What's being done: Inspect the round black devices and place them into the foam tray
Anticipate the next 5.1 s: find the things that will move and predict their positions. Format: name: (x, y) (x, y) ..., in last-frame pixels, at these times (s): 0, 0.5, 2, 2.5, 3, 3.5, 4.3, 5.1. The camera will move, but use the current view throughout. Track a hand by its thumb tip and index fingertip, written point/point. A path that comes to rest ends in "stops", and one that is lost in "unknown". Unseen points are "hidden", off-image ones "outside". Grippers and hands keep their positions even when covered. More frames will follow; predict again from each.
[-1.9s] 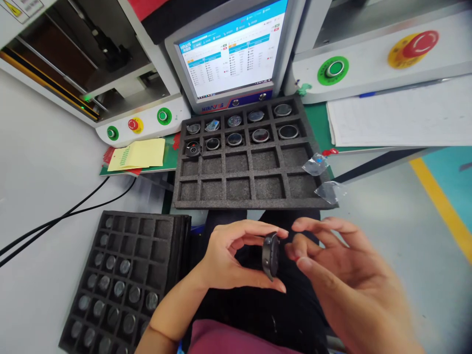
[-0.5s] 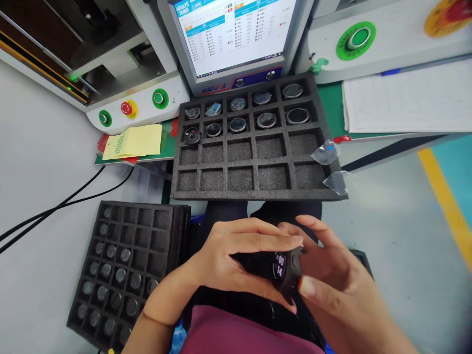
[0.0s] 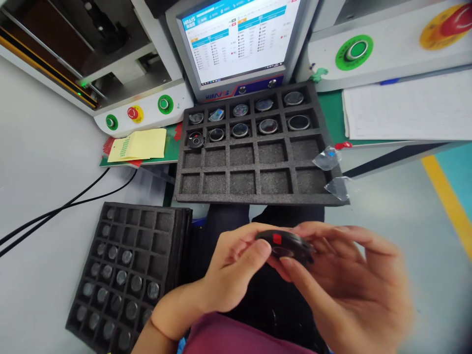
round black smartwatch: (285, 245) (297, 249) (289, 280) (292, 278) (275, 284) (277, 280) (191, 232) (268, 119)
left hand: (276, 244)/(302, 246) (301, 261)/(316, 250) (282, 252)/(296, 269) (279, 253)/(297, 278) (264, 251)/(285, 288) (256, 246)/(284, 283) (183, 193)/(210, 236) (192, 150)/(192, 139)
right hand: (285, 258)/(337, 237) (294, 251)/(291, 233) (278, 297)/(335, 267) (279, 298)/(326, 260) (272, 320)/(312, 266) (266, 304)/(306, 250) (194, 252)/(216, 204) (254, 136)/(296, 94)

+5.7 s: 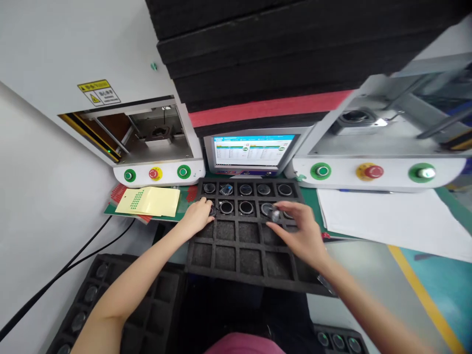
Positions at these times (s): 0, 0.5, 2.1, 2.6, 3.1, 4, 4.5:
round black smartwatch: (275, 214) (264, 197) (261, 193) (261, 193) (261, 193) (261, 199) (261, 202)
round black smartwatch: (212, 209) (235, 193) (230, 188) (230, 188) (230, 188) (232, 193) hidden
round black smartwatch: (159, 132) (159, 132) (166, 170) (200, 204) (234, 236) (228, 238) (228, 238)
round black smartwatch: (355, 116) (355, 116) (355, 116) (365, 109) (376, 103) (266, 245) (266, 245)
left hand: (211, 219)/(213, 209) (237, 203)/(236, 190) (163, 173)/(172, 163) unknown
right hand: (269, 222)/(281, 208) (257, 195)/(257, 189) (296, 164)/(296, 162) unknown

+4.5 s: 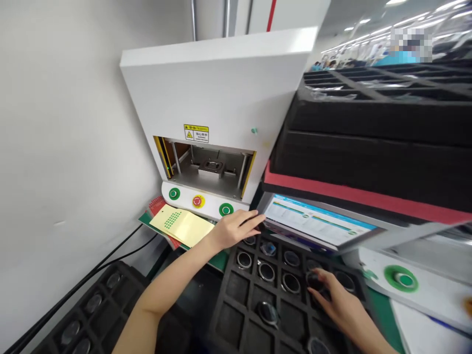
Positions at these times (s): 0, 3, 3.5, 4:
round black smartwatch: (316, 281) hidden hidden outside

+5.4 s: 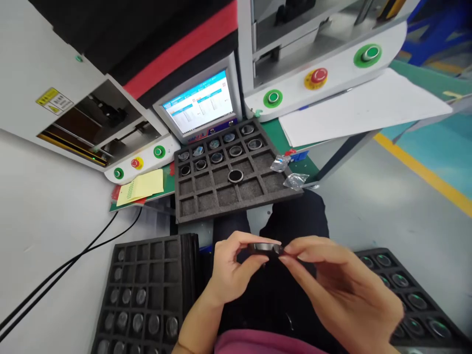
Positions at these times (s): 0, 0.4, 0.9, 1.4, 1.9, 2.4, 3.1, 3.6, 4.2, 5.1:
round black smartwatch: (265, 249) (261, 253) (262, 250) (231, 219) (246, 226) (253, 230) (212, 209) (186, 190) stops
round black smartwatch: (235, 176) (235, 176) (235, 176) (235, 176) (235, 176) (235, 176) (235, 176) (235, 176) (237, 175) (265, 237)
clear protective film: (296, 181) (296, 181) (296, 181) (296, 181) (309, 203) (278, 238) (228, 210) hidden hidden hidden
left hand: (267, 255)/(268, 246) (261, 260)/(267, 247) (263, 260)/(269, 245) (235, 220)/(234, 224) (248, 219)/(252, 232) (243, 227)/(263, 230) (212, 213)/(211, 209) (189, 190)/(190, 189) (243, 177)/(238, 173) (269, 243)/(277, 234)
right hand: (286, 258)/(298, 259) (280, 261)/(294, 249) (281, 258)/(289, 246) unknown

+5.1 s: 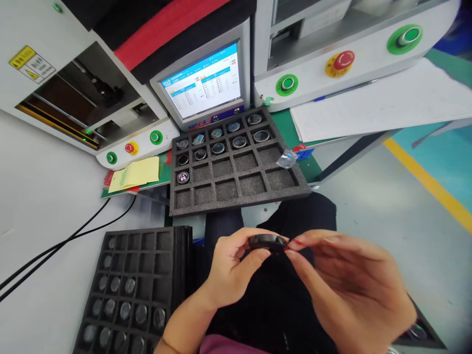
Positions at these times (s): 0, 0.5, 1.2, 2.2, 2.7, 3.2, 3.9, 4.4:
round black smartwatch: (267, 242) (272, 252) (272, 250) (236, 226) (249, 225) (251, 232) (253, 234) (225, 207)
clear film with blue tab: (287, 158) (287, 158) (287, 158) (286, 160) (272, 241) (264, 245) (256, 238) (227, 208)
left hand: (271, 249)/(281, 239) (272, 260)/(287, 246) (273, 259)/(287, 244) (235, 213)/(243, 218) (245, 220)/(263, 228) (228, 227)/(261, 224) (233, 237)/(262, 225) (223, 212)/(225, 202)
right hand: (291, 253)/(325, 242) (295, 264)/(343, 252) (296, 256)/(336, 239) (287, 162)/(313, 144) (282, 240)/(312, 220) (276, 248)/(318, 224) (266, 245)/(302, 222) (294, 219)/(341, 216)

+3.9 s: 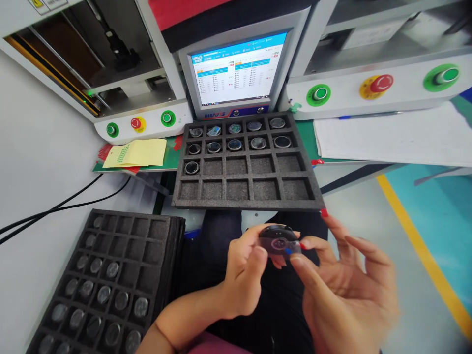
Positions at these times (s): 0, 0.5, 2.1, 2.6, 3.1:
round black smartwatch: (279, 241) (246, 206) (214, 173) stops
round black smartwatch: (112, 269) (112, 269) (114, 282) (107, 275) (248, 255)
clear film with blue tab: (280, 246) (254, 207) hidden hidden hidden
left hand: (265, 243)/(289, 233) (247, 212)/(249, 201) (112, 279)/(108, 279) (118, 264)/(114, 263) (242, 254)/(260, 248)
right hand: (294, 256)/(348, 239) (325, 233)/(386, 239) unknown

